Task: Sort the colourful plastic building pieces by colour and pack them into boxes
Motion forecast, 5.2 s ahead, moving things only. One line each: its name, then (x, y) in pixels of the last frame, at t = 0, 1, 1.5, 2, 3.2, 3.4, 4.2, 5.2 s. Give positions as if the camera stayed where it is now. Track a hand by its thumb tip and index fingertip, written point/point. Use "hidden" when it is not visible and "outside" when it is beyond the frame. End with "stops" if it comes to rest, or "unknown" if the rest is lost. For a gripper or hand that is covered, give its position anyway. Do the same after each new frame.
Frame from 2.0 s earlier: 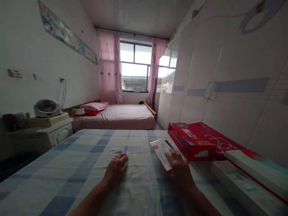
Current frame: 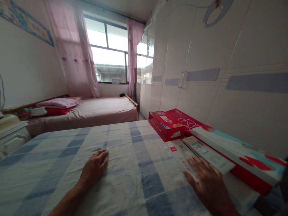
left hand: (107, 157)/(109, 154) (106, 158)/(110, 153) (68, 165)/(70, 163) (49, 157)/(51, 158) (129, 154)/(134, 157) (130, 154)/(134, 157) (130, 154)/(135, 152) (130, 155)/(134, 154)
right hand: (185, 172)/(187, 159) (137, 163)/(136, 155) (138, 162)/(137, 155) (138, 163)/(136, 156) (123, 170)/(120, 159) stops

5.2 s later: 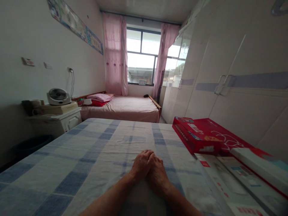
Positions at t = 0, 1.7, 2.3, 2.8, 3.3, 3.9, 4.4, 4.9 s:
small white box tray: (214, 190) hidden (147, 157) (93, 145) (56, 157) (75, 141) (83, 138) (118, 166)
white lid with red square logo: (220, 182) hidden (152, 147) (143, 144) (144, 152) (143, 154) (141, 150) (124, 154)
purple plastic building pieces: hidden hidden hidden (94, 145) (65, 162) (84, 158) stops
left hand: (153, 154)/(156, 155) (155, 154)/(157, 155) (145, 143)/(161, 145) (86, 142)/(96, 142) (67, 142)/(67, 145) (76, 142)/(68, 130) (83, 138)/(88, 136) (120, 154)/(130, 153)

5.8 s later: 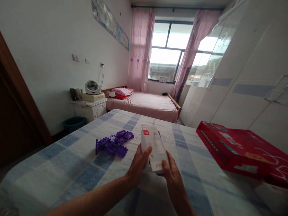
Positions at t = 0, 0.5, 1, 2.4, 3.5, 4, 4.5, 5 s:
small white box tray: (150, 156) (131, 117) hidden (124, 119) stops
white lid with red square logo: (153, 147) (132, 113) hidden (125, 114) stops
long white box tray: (271, 199) (271, 199) (271, 199) (271, 199) (271, 199) outside (230, 183) (136, 140)
white lid with blue product pictures: (277, 193) hidden hidden outside (226, 190) (206, 186) stops
orange plastic building pieces: hidden hidden hidden hidden outside outside (238, 184) (141, 143)
left hand: (150, 147)/(150, 142) (126, 115)/(126, 115) unknown
right hand: (165, 159)/(166, 151) (167, 160)/(167, 150) (161, 163)/(161, 154) outside (230, 210)/(243, 194) (263, 213)/outside (232, 195)/(241, 167) (150, 169)/(155, 145)

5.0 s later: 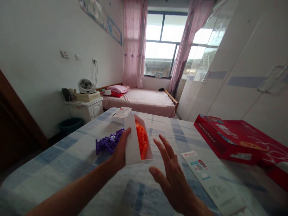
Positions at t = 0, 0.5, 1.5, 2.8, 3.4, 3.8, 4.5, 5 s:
long white box tray: (137, 138) (136, 136) (134, 132) (139, 116) stops
white lid with blue product pictures: (208, 179) (208, 179) (208, 179) (208, 179) (208, 179) (207, 178) (173, 151) (137, 111)
orange plastic building pieces: (142, 140) (136, 142) (124, 145) stops
right hand: (153, 165)/(156, 141) (164, 158)/(164, 145) (162, 156)/(156, 150) (136, 126)/(137, 126) (170, 158)/(171, 146) (200, 171)/(209, 162) (184, 146)/(178, 147) (172, 160)/(169, 160)

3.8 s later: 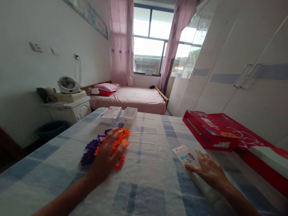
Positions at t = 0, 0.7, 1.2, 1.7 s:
white lid with blue product pictures: (194, 169) (163, 147) (127, 109) (139, 117)
left hand: (121, 145)/(122, 133) (158, 160)/(160, 159) (123, 113)/(124, 113) (133, 118)/(130, 108)
right hand: (188, 163)/(196, 153) (173, 141)/(168, 143) (163, 156)/(160, 157) (162, 158)/(159, 159)

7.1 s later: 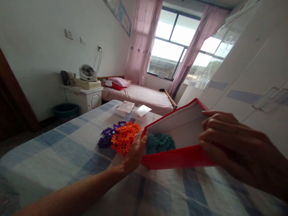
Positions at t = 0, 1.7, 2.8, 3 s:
long red box with white interior: (176, 138) hidden (184, 117) (180, 120)
teal plastic building pieces: (159, 143) (138, 150) stops
left hand: (145, 137)/(144, 130) (128, 126)/(132, 120) (137, 132)/(141, 123) (138, 134)/(143, 126)

